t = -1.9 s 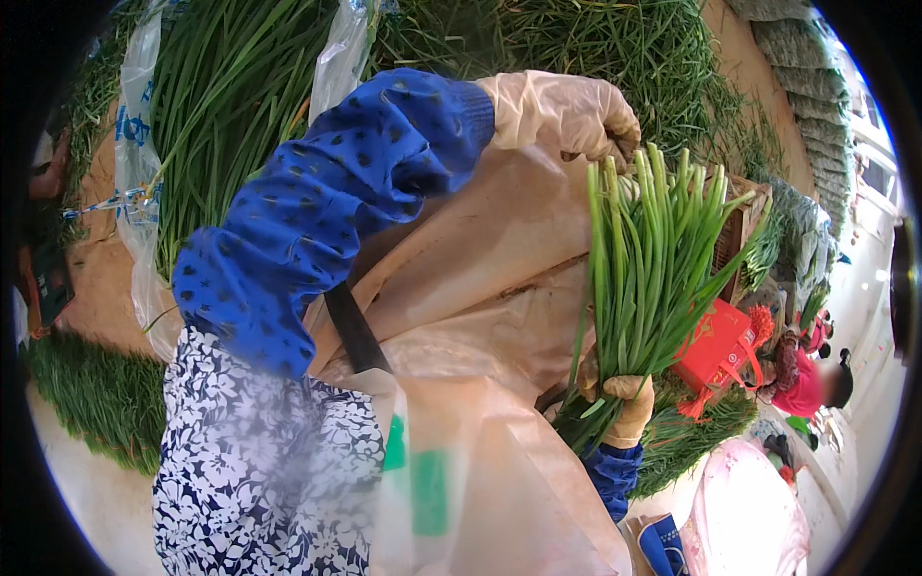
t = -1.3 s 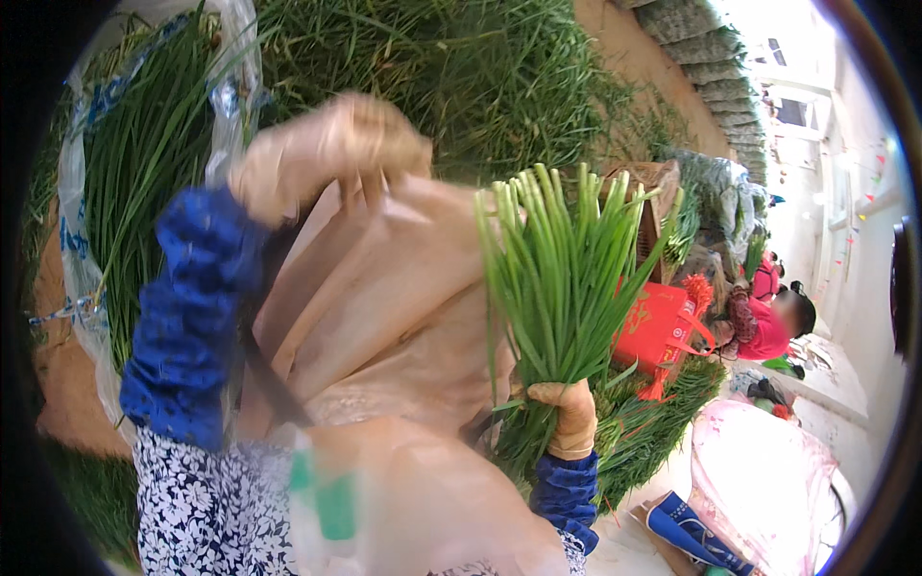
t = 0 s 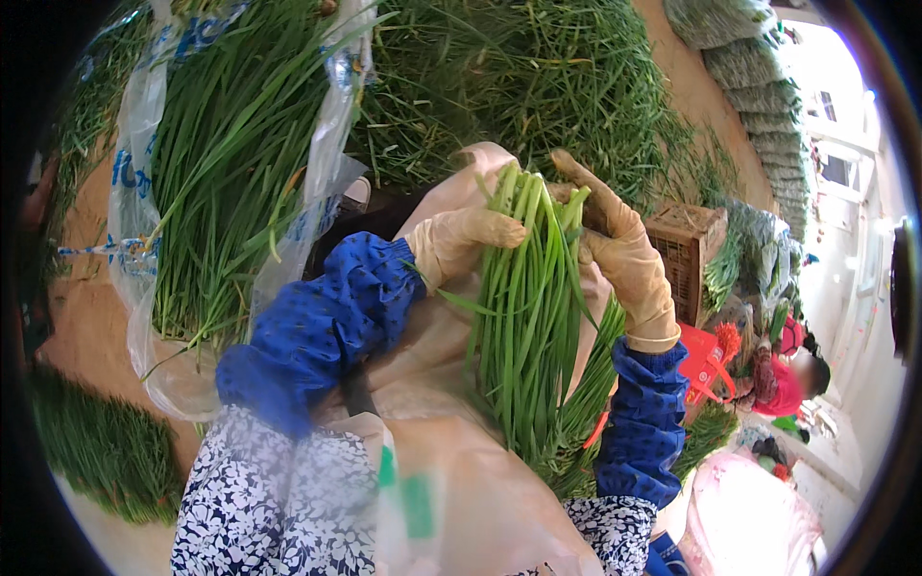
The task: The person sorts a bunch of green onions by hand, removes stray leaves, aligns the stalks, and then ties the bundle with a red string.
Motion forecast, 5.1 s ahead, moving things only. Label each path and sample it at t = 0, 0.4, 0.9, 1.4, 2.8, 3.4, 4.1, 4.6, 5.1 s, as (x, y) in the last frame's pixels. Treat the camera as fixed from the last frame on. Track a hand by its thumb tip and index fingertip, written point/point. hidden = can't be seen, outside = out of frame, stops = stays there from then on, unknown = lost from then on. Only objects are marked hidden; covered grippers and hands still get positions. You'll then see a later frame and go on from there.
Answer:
bunch of green onions: (529, 300) (523, 293) (521, 303) (494, 277) (662, 381) (651, 384) (693, 441) stops
left hand: (519, 236)/(553, 180) (531, 237)/(551, 183) (535, 220)/(556, 177) (558, 225)/(564, 171) (615, 336)/(626, 326) (609, 334)/(622, 323) (641, 363)/(645, 350) (167, 261)/(161, 242) (132, 308)/(110, 269)
right hand: (576, 232)/(572, 170) (655, 138)/(665, 122) (549, 167)/(557, 102) (441, 325)/(567, 242) (572, 366)/(626, 355) (611, 341)/(617, 339) (578, 332)/(615, 333) (470, 234)/(473, 152) (214, 206)/(184, 199)

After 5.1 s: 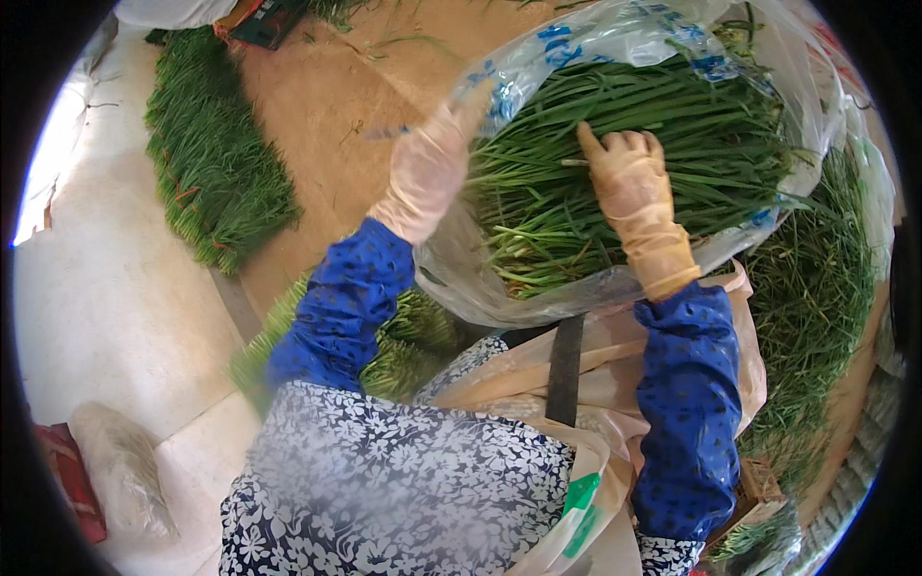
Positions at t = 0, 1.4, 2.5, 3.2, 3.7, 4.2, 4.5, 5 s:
bunch of green onions: hidden (644, 197) (716, 398) (725, 389) (761, 440) (695, 370) (693, 378) (691, 405)
left hand: (457, 131)/(481, 85) (556, 245)/(587, 195) (783, 344)/(784, 310) (624, 472)/(645, 455) (668, 497)/(740, 419) (597, 371)/(655, 345) (592, 387)/(635, 344) (593, 415)/(640, 382)
right hand: (604, 163)/(588, 128) (589, 235)/(573, 165) (814, 434)/(824, 370) (740, 395)/(766, 381) (812, 410)/(816, 356) (760, 356)/(770, 339) (785, 383)/(780, 372) (784, 380)/(784, 367)

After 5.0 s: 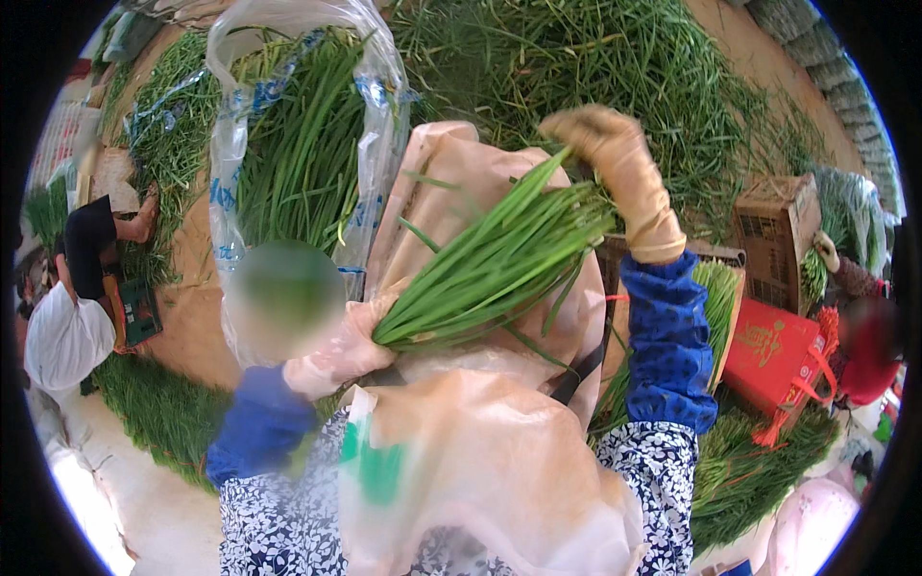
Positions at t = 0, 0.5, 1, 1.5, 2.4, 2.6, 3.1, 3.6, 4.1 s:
bunch of green onions: (490, 262) (463, 246) (465, 236) (472, 259) (473, 267) (485, 265) (478, 268) (481, 263) (464, 262)
left hand: (404, 360)/(432, 299) (402, 383)/(439, 322) (425, 384)/(453, 304) (441, 364)/(469, 291) (446, 350)/(476, 322) (433, 363)/(464, 343) (439, 355)/(466, 342) (420, 355)/(447, 337) (401, 361)/(427, 336)
right hand: (574, 127)/(564, 120) (571, 227)/(566, 186) (533, 218)/(541, 166) (600, 139)/(584, 133) (467, 159)/(452, 129) (496, 102)/(487, 90) (541, 208)/(525, 179) (570, 176)/(571, 146) (577, 219)/(581, 209)

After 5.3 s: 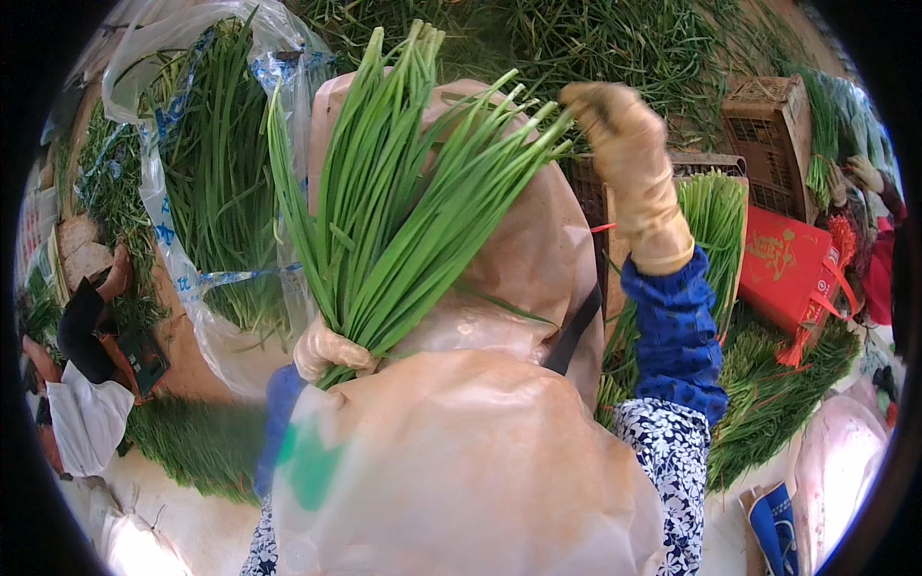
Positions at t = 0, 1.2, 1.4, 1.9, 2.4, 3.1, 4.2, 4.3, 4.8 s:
bunch of green onions: (406, 216) (417, 220) (424, 220) (421, 225) (431, 224) (442, 231) (404, 159) (408, 84) (434, 188)
left hand: (358, 362)/(387, 307) (386, 375)/(406, 293) (384, 375)/(408, 290) (387, 372)/(412, 290) (392, 375)/(405, 274) (397, 389)/(406, 278) (362, 359)/(370, 254) (348, 311)/(365, 208) (350, 260)/(426, 213)
right hand: (586, 105)/(583, 91) (510, 131)/(507, 114) (531, 123)/(530, 107) (483, 109)/(493, 96) (549, 47)/(548, 39) (525, 32)/outside (553, 122)/(551, 67) (612, 65)/(630, 23) (642, 132)/(651, 94)

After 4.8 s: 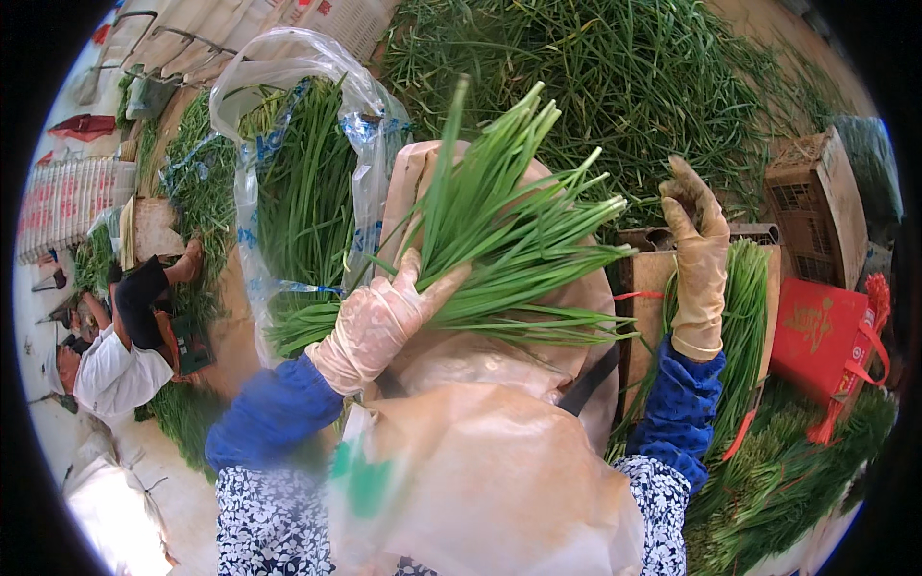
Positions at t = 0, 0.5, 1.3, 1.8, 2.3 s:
bunch of green onions: (475, 245) (463, 256) (484, 265) (485, 250) (484, 251)
left hand: (400, 293)/(466, 264) (406, 315)/(457, 286) (412, 305)/(460, 274) (408, 300)/(451, 263) (407, 301)/(453, 260)
right hand: (659, 201)/(668, 165) (532, 152)/(508, 129) (591, 266)/(607, 217) (599, 334)/(600, 322) (714, 332)/(665, 332)

